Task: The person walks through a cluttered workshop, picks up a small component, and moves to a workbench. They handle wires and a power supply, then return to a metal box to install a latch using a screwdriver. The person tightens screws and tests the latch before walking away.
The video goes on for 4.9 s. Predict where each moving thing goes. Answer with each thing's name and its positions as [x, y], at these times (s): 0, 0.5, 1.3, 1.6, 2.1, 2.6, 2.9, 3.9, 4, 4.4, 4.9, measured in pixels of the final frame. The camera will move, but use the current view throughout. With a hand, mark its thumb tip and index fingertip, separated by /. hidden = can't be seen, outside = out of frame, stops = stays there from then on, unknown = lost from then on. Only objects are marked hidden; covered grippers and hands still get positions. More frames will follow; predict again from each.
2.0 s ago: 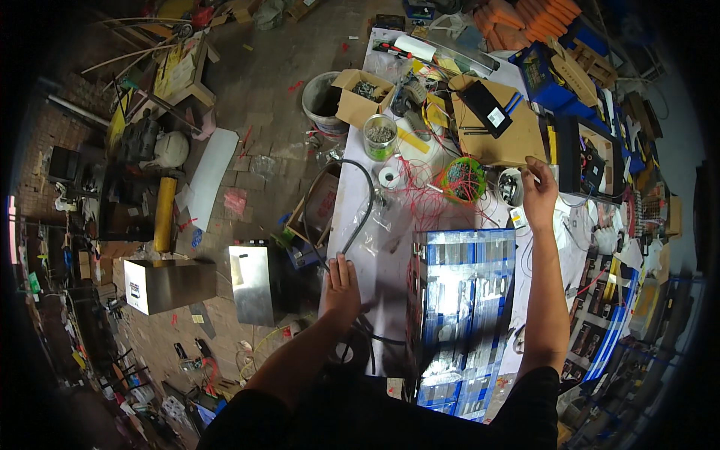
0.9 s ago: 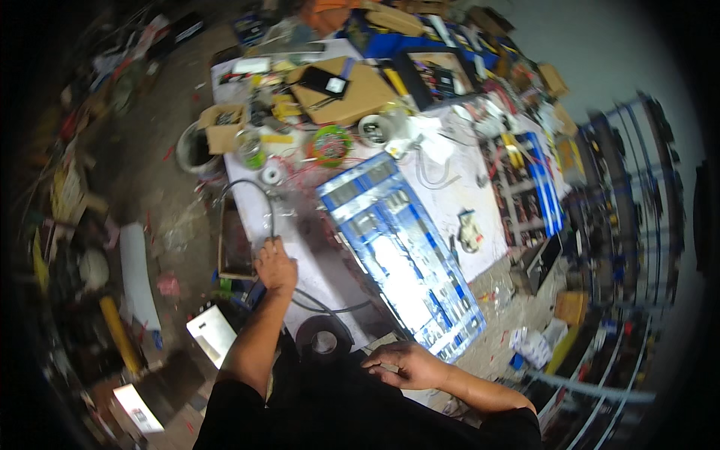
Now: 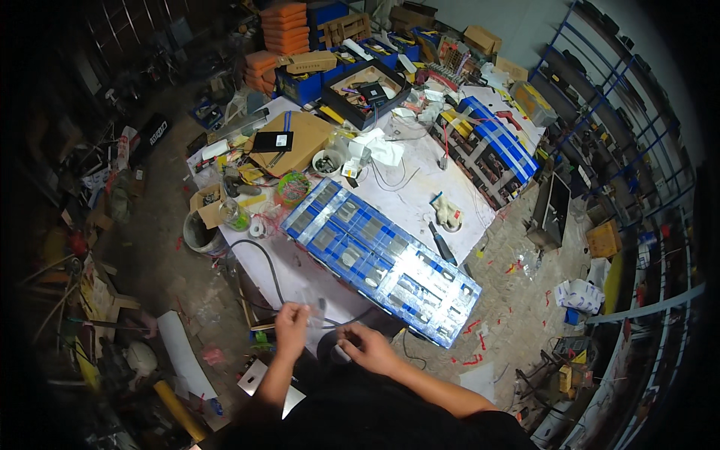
small clear plastic bag: [313, 310] [324, 336] [297, 316] [265, 260] hidden hidden hidden hidden hidden hidden hidden
left hand: [305, 306]/[306, 312] [326, 340]/[323, 342] [288, 313]/[291, 312] [267, 263]/[268, 262] [296, 314]/[296, 313] [440, 356]/[436, 354] [475, 323]/[470, 322] [488, 288]/[484, 291] [491, 295]/[487, 296] [506, 293]/[498, 293] [496, 360]/[487, 359]
right hand: [342, 345]/[342, 335] [329, 349]/[336, 347] [357, 369]/[356, 358] [417, 388]/[417, 382] [453, 402]/[450, 403] [510, 384]/[507, 384] [535, 361]/[532, 360] [564, 310]/[563, 314] [573, 291]/[573, 295] [560, 279]/[563, 282] [546, 274]/[547, 277]

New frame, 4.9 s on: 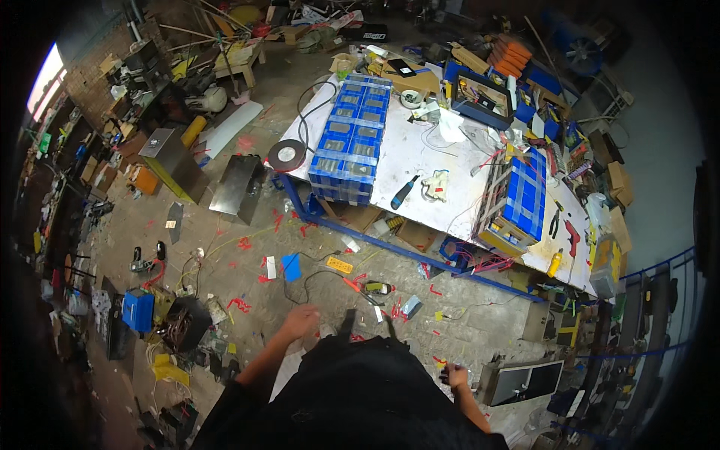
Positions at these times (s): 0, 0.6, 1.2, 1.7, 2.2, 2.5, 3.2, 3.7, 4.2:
black power supply module with wires: [495, 107] [495, 107] [495, 107] [495, 107] [495, 107] [495, 107] [480, 108] [481, 96] [500, 85]
left hand: [317, 316]/[316, 310] [300, 245]/[293, 222] [351, 162]/[349, 140] [354, 168]/[352, 147] [371, 148]/[363, 124] [375, 126]/[365, 104] [370, 125]/[366, 103] stops
right hand: [446, 365]/[443, 369] [405, 285]/[404, 285] [411, 315]/[411, 316] [409, 328]/[407, 329] [454, 194]/[456, 192] [469, 127]/[472, 127] [478, 111]/[487, 115] [481, 97]/[487, 99] [504, 87]/[506, 89]

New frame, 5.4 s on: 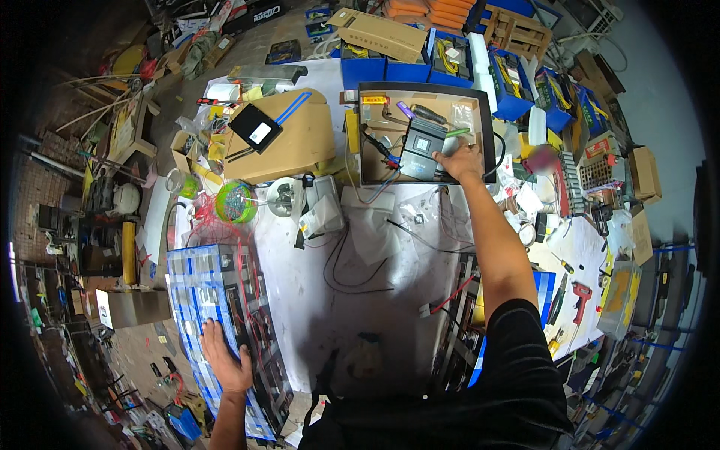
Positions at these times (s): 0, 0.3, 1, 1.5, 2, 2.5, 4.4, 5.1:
clear plastic pouch: [322, 191] [322, 191] [322, 191] [287, 202] [273, 213] [301, 180] [302, 195] hidden
left hand: [240, 350]/[216, 324] [241, 349]/[216, 323] [245, 348]/[218, 322] [244, 348]/[218, 322] [243, 349]/[218, 323] [245, 349]/[218, 322] [244, 343]/[220, 318] [236, 388]/[212, 374]
right hand: [436, 156]/[463, 140] [438, 157]/[459, 138] [438, 132]/[439, 123] [286, 224]/[288, 216] [275, 233]/[280, 222] [297, 187]/[305, 179] [259, 342]/[251, 337] [255, 395]/[244, 391]

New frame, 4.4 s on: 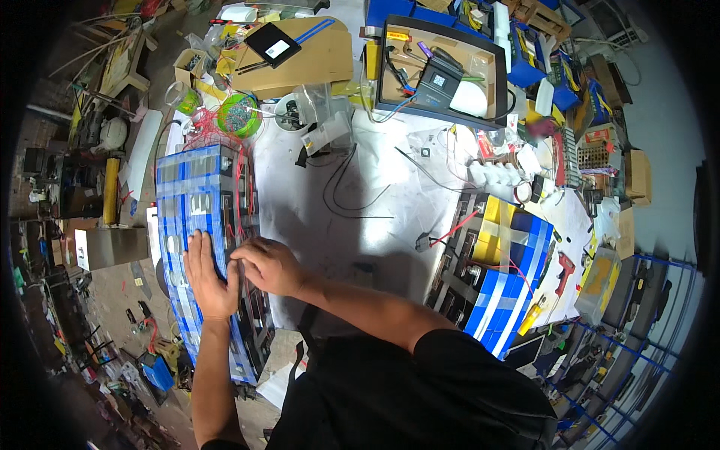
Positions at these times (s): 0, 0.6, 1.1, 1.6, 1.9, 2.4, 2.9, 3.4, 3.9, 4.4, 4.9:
left hand: [229, 265]/[205, 234] [217, 318]/[191, 302] [237, 411]/[236, 409] [266, 406]/[270, 404] [211, 393]/[214, 392] [150, 345]/[153, 345] [127, 313]/[131, 313] [88, 267]/[90, 266] [89, 226]/[91, 223] [97, 157]/[98, 157] [119, 92]/[122, 91]
right hand: [247, 263]/[239, 255] [237, 326]/[226, 321] [190, 383]/[184, 379] [170, 382]/[164, 378] [143, 345]/[141, 340] [107, 284]/[106, 279] [92, 260]/[91, 253] [83, 245]/[85, 238] [137, 239]/[142, 239] [125, 172]/[131, 172] [119, 202]/[118, 203]

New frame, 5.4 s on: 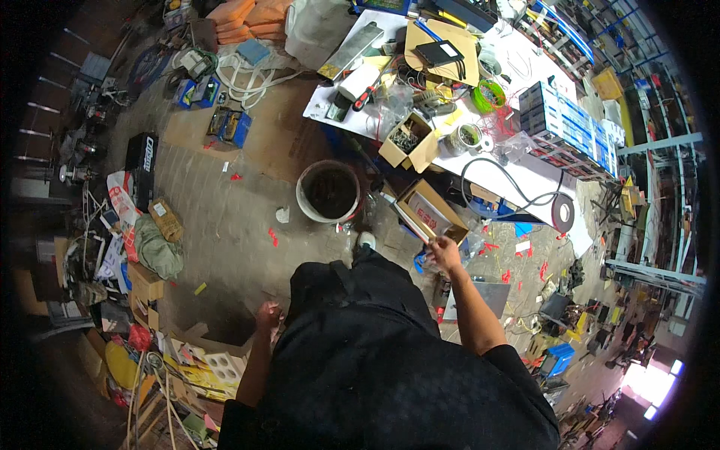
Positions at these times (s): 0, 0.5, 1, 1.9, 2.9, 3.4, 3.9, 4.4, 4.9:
clear zip bag of small metal parts: [395, 105] [395, 105] [395, 105] [396, 101] [377, 105] [367, 105] [367, 105] [379, 141] [392, 146]
small cardboard box of screws: [409, 142] [409, 142] [409, 142] [409, 142] [409, 142] [415, 150] [416, 141] [417, 128] [417, 128]
left hand: [279, 308]/[279, 304] [264, 245]/[266, 244] [270, 255]/[271, 255] [303, 204]/[301, 199] [355, 111]/[371, 116] [347, 108]/[365, 116] [353, 125]/[363, 119] [358, 150]/[367, 143] [372, 151]/[376, 148]
right hand: [430, 243]/[428, 245] [419, 240]/[419, 238] [402, 137]/[410, 118] [425, 106]/[421, 113] [416, 133]/[410, 135] [396, 170]/[393, 173] [402, 163]/[403, 162] [406, 149]/[400, 155] [404, 157]/[407, 163]

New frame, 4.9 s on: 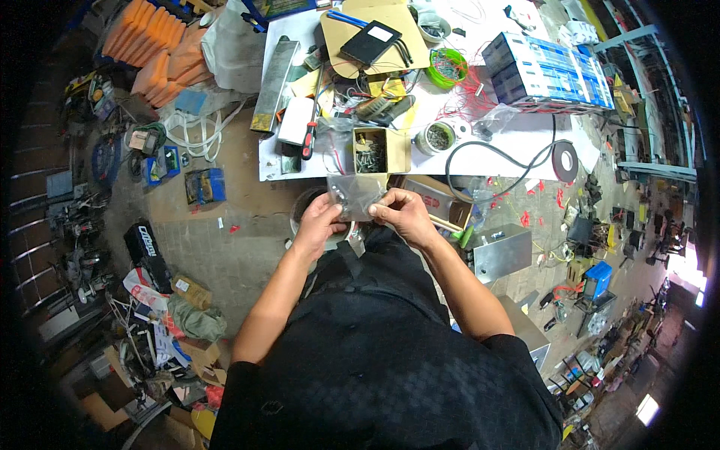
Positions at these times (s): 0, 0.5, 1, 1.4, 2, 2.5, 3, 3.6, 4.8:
clear zip bag of small metal parts: [357, 197] [363, 188] [352, 187] [352, 200] [363, 186] [361, 194] [361, 205] stops
left hand: [340, 205]/[343, 195] [362, 195]/[359, 195] [355, 203]/[347, 202] [360, 214]/[352, 210] [326, 187]/[334, 187] [336, 193]/[349, 191] [342, 205]/[355, 202] [356, 214]/[365, 211] [357, 218]/[364, 212]
right hand: [373, 208]/[380, 211] [369, 205]/[381, 209] [378, 210]/[365, 203] [364, 222]/[370, 218] [367, 195]/[369, 166] [365, 208]/[358, 198] [363, 214]/[364, 210] [371, 213]/[370, 216] [365, 220]/[363, 214]

